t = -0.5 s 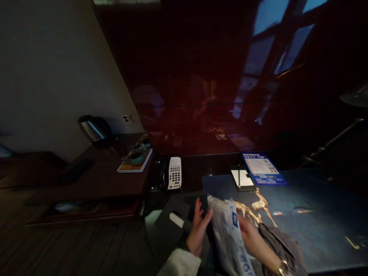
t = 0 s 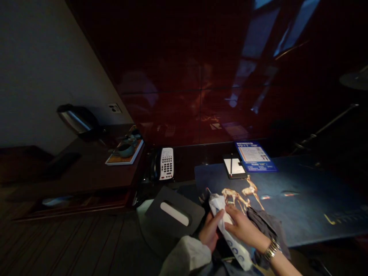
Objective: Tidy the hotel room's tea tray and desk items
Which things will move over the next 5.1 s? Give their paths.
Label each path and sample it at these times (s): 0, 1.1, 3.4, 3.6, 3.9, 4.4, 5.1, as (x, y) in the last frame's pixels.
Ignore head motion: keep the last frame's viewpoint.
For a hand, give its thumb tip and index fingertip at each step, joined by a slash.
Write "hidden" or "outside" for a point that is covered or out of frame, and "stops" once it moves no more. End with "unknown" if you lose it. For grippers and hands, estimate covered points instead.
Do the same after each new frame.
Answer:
white and blue plastic tissue pack: (230, 232) (221, 212) (76, 170) stops
dark tissue box: (174, 215) (174, 215) (170, 219) (172, 215) (197, 203) (166, 211) (164, 214)
stack of white tissues: hidden (227, 210) hidden (127, 264) (172, 221) hidden hidden
left hand: (225, 212)/(223, 206) (218, 219)/(213, 200) unknown
right hand: (226, 222)/(222, 215) (230, 210)/(224, 203) (177, 240)/(176, 217) (178, 234)/(177, 211) (207, 211)/(213, 190) (180, 230)/(180, 209) (178, 242)/(171, 218)

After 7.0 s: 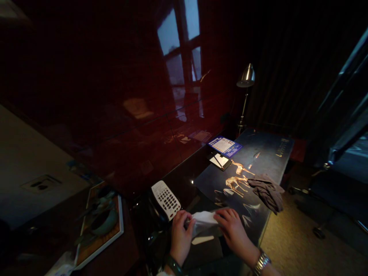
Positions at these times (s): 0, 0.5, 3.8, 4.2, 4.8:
grey cleaning cloth: (267, 191) (267, 191) (290, 136) (307, 138) (311, 178)
blue desk mat with deer print: (252, 169) (252, 169) (252, 169) (251, 161) (251, 158)
left hand: (193, 217)/(193, 221) (207, 246)/(210, 225) unknown
right hand: (220, 228)/(209, 217) (211, 238)/(213, 244) (292, 144)/(284, 142) (308, 137)/(306, 136) (314, 166)/(309, 169)

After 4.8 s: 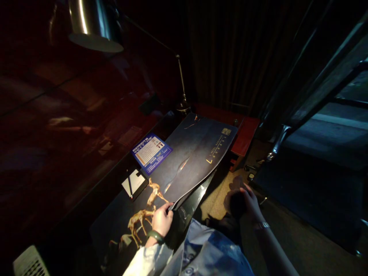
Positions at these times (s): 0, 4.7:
blue desk mat with deer print: (175, 175) (190, 169)
blue printed notice card: (151, 152) (164, 196)
left hand: (168, 211)/(173, 205) (167, 215)/(157, 207)
right hand: (241, 186)/(240, 182) (130, 176)/(124, 172)

